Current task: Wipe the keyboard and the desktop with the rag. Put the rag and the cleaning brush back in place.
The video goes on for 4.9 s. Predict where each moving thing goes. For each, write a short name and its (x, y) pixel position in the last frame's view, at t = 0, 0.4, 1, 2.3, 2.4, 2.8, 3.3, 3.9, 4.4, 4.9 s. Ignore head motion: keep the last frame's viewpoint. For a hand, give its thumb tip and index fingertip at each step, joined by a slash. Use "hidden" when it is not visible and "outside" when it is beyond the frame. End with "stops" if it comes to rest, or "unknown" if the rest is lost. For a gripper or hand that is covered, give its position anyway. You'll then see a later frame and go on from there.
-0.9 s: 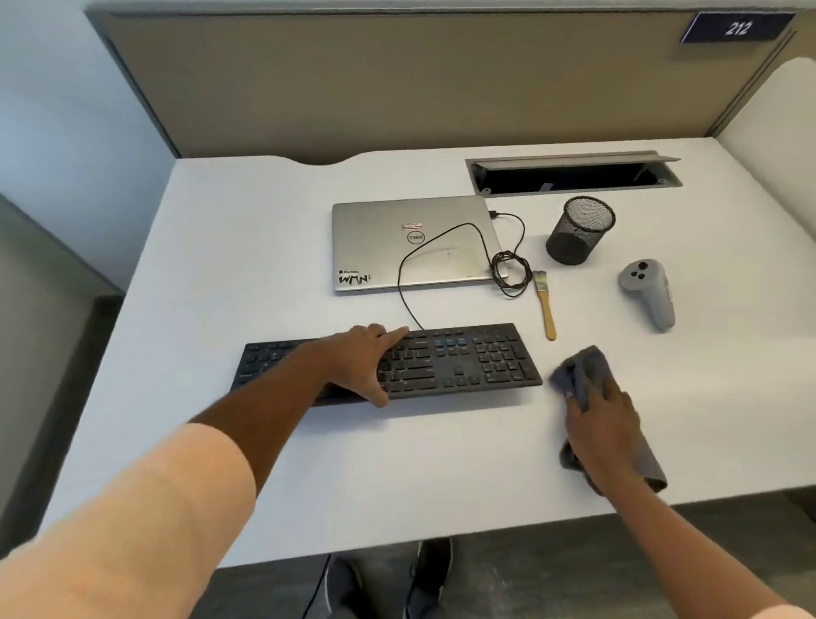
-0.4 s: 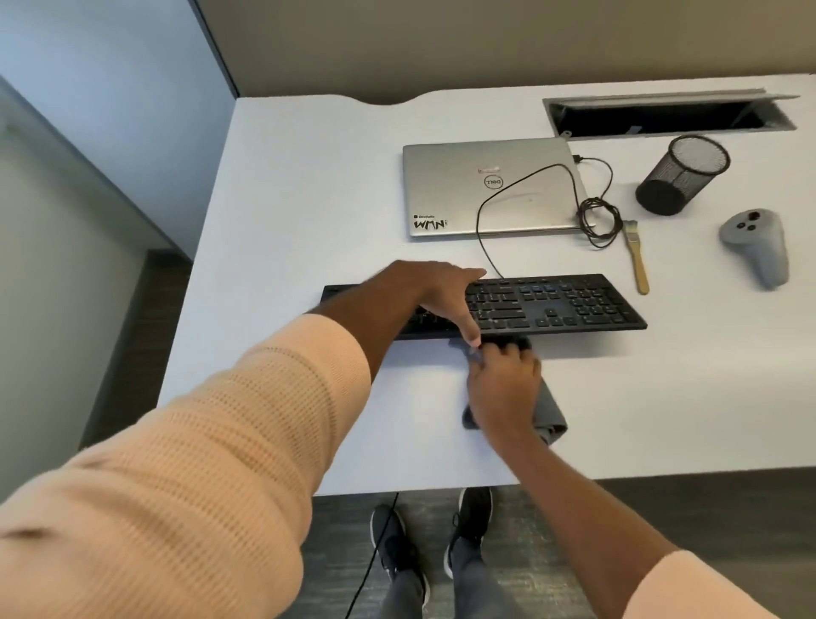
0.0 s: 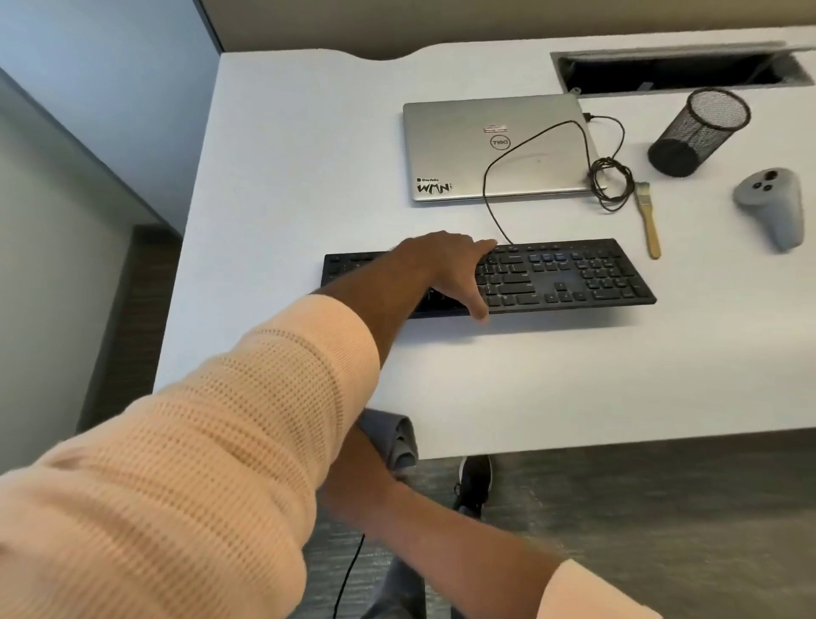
black keyboard: (487, 278) (479, 281) (470, 290) (461, 274) stops
gray rag: (563, 377) (605, 394) (428, 500) (706, 297) (703, 297) (695, 284) stops
wooden-handled cleaning brush: (649, 219) (649, 219) (649, 219) (649, 219) (649, 219) (649, 219) (673, 187) (736, 65) (713, 101) (730, 76)
left hand: (482, 319)/(490, 240) (483, 325)/(493, 242) (480, 339)/(493, 249) (684, 235)/(679, 251) (661, 223)/(664, 237) (643, 203)/(647, 219) (675, 166)/(687, 175) (751, 31)/(738, 38) (729, 57)/(714, 64) (704, 71)/(675, 60)

